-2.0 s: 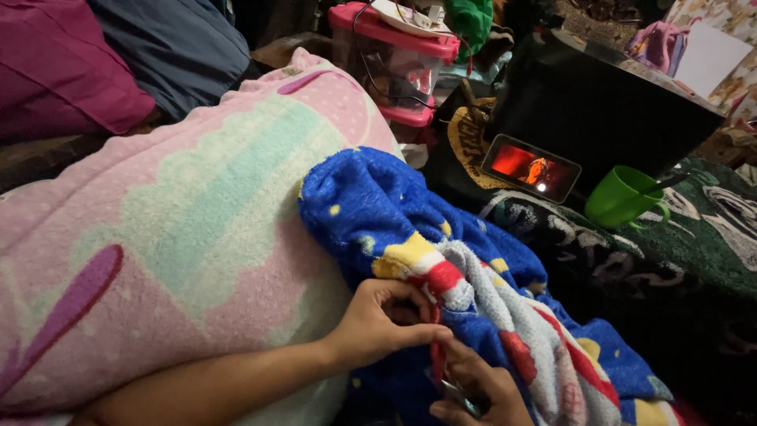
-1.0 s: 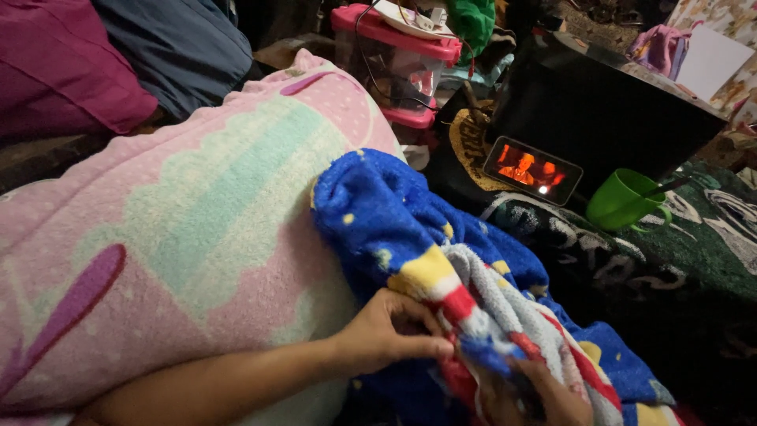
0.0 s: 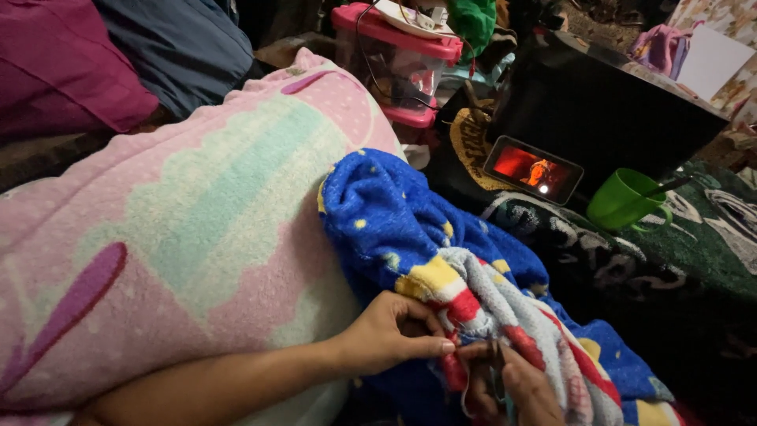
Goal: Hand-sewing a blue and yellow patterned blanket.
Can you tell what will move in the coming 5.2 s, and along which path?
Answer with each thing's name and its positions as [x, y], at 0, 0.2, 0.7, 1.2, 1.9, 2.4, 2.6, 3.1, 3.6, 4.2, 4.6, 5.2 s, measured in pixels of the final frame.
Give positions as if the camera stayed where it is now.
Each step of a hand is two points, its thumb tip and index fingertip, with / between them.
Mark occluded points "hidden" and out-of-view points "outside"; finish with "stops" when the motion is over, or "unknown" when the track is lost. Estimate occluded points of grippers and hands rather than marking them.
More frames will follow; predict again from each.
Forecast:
small metal thread snips: [498, 376] [498, 380] [469, 403] [492, 397] [473, 376] [474, 375] [474, 377] [471, 374] [478, 384] [475, 400] [467, 410] [469, 402]
left hand: [452, 349]/[444, 348] [453, 347]/[445, 346] [457, 366]/[437, 355] [449, 348]/[443, 343] [448, 351]/[446, 346] [447, 349]/[448, 342] [449, 352]/[450, 343] [449, 354]/[452, 346] [449, 347]/[447, 343] [448, 333]/[427, 322] [439, 335]/[437, 343] [448, 336]/[447, 337]
right hand: [509, 366]/[457, 356] [501, 372]/[460, 349] [477, 411]/[449, 361] [497, 388]/[473, 369] [483, 383]/[459, 367] [487, 383]/[465, 358] [479, 383]/[459, 363] [472, 377]/[459, 365] [486, 387]/[469, 359] [461, 416]/[462, 344] [453, 425]/[451, 350] [460, 417]/[453, 349]

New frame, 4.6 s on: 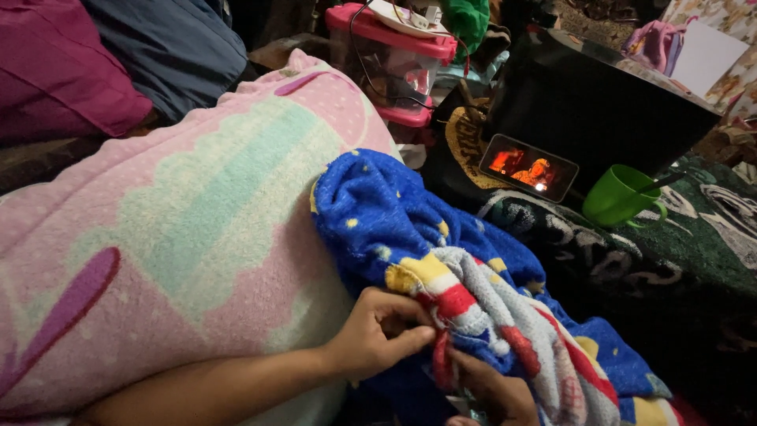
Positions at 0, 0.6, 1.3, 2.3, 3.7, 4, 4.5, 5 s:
small metal thread snips: [464, 409] [465, 401] [473, 369] [450, 401] [468, 368] [469, 360] [472, 362] [471, 368]
left hand: [434, 335]/[432, 343] [443, 335]/[442, 337] [444, 333]/[443, 336] [451, 351]/[424, 340] [447, 345]/[436, 344] stops
right hand: [450, 425]/[447, 349] [456, 417]/[449, 349] [477, 380]/[467, 339] [433, 416]/[451, 348] [473, 382]/[463, 334] [476, 375]/[462, 332] [478, 376]/[470, 336] [476, 378]/[470, 357]

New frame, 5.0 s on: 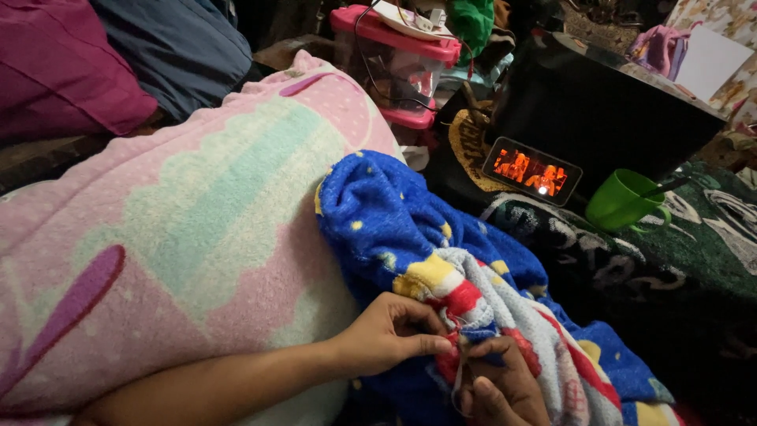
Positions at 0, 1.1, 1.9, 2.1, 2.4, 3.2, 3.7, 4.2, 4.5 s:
small metal thread snips: [473, 369] [478, 377] [477, 379] [477, 379] [478, 381] [471, 387] [476, 377] stops
left hand: [451, 347]/[447, 346] [450, 345]/[445, 344] [452, 349]/[447, 346] [451, 351]/[448, 346] [452, 353]/[448, 348] [453, 365]/[438, 358] [452, 354]/[447, 355] [450, 349]/[443, 352] [451, 350]/[441, 352]
right hand: [478, 380]/[472, 358] [487, 375]/[474, 358] [481, 376]/[468, 360] [481, 377]/[471, 359] [484, 381]/[477, 360] [475, 389]/[465, 360] [485, 373]/[472, 362] [487, 367]/[471, 356] [482, 374]/[467, 360]

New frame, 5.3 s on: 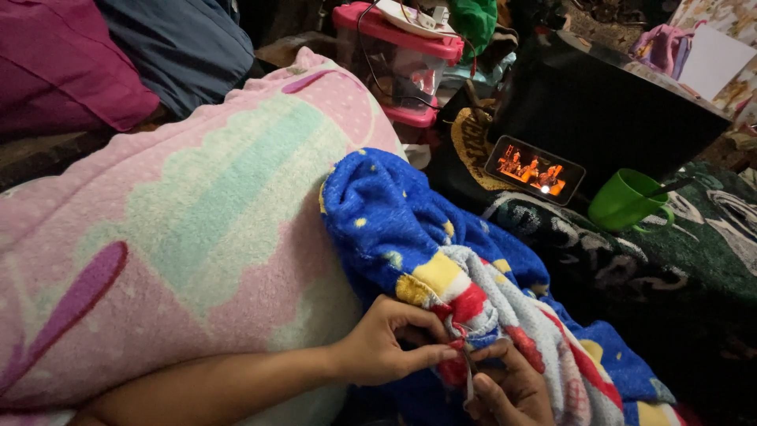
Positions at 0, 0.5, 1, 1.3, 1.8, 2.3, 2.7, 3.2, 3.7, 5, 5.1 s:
small metal thread snips: [475, 374] [478, 371] [480, 377] [480, 376] [479, 376] [474, 386] [460, 388] [463, 389] [473, 373] stops
left hand: [454, 354]/[449, 352] [452, 346]/[443, 349] [453, 344]/[444, 349] [451, 343]/[445, 347] [452, 344]/[446, 347] [451, 350]/[440, 357] [457, 357]/[434, 355] [452, 352]/[446, 349] [454, 344]/[437, 349] [454, 352]/[446, 357] [454, 352]/[447, 359]
right hand: [475, 377]/[474, 364] [483, 370]/[474, 357] [489, 375]/[473, 359] [489, 375]/[476, 359] [486, 376]/[470, 362] [477, 388]/[468, 368] [457, 394]/[454, 366] [465, 396]/[459, 370] [481, 382]/[469, 338] stops

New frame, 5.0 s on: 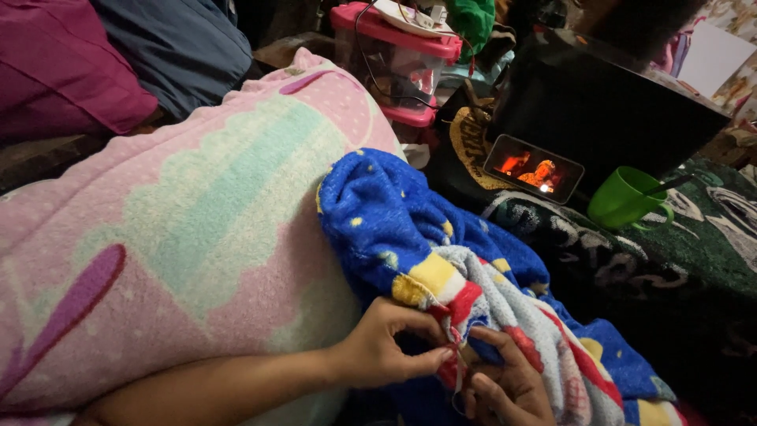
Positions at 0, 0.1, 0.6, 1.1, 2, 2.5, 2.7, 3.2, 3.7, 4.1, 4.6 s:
small metal thread snips: [471, 372] [471, 372] [470, 372] [476, 366] [477, 375] [475, 370] [475, 369] [474, 365] [477, 380] [451, 405] [443, 406]
left hand: [452, 353]/[445, 357] [452, 352]/[446, 359] [453, 354]/[444, 359] [448, 349]/[443, 350] [450, 348]/[448, 351] [449, 351]/[446, 351] [449, 351]/[449, 353] [448, 351]/[443, 353] [445, 340]/[435, 339] [442, 341]/[430, 339] [449, 346]/[428, 345]
right hand: [476, 377]/[470, 330] [476, 378]/[470, 333] [475, 378]/[470, 333] [482, 375]/[475, 330] [484, 380]/[477, 329] [479, 378]/[479, 329] [479, 377]/[477, 328] [479, 372]/[485, 326] [488, 391]/[482, 344] [446, 398]/[458, 333] [439, 418]/[441, 353]

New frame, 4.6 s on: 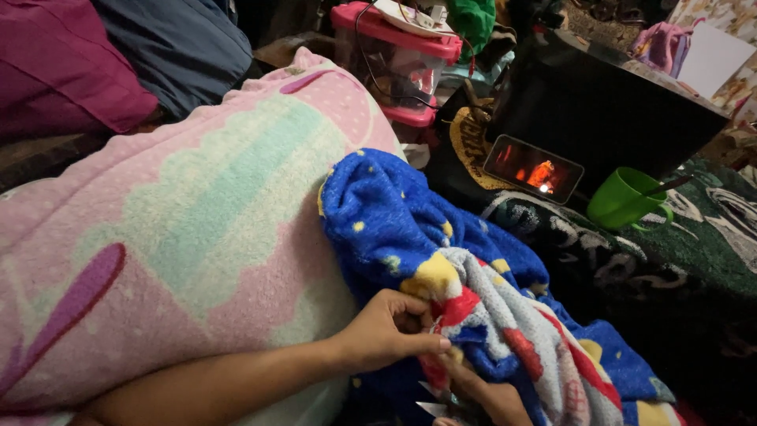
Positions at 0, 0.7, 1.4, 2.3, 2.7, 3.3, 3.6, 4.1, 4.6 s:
small metal thread snips: [442, 406] [470, 376] [470, 373] [471, 365] [473, 376] [470, 368] [467, 365] [466, 363] [474, 372]
left hand: [449, 346]/[428, 345] [447, 334]/[440, 343] [451, 339]/[436, 348] [450, 340]/[439, 352] [452, 340]/[441, 352] [453, 344]/[442, 355] [453, 342]/[440, 352] stops
right hand: [439, 418]/[441, 353] [477, 380]/[468, 321] [473, 377]/[469, 323] [479, 372]/[474, 320] [480, 380]/[470, 318] [474, 374]/[470, 320] [471, 372]/[467, 318] [467, 368]/[467, 316] [486, 385]/[472, 323]

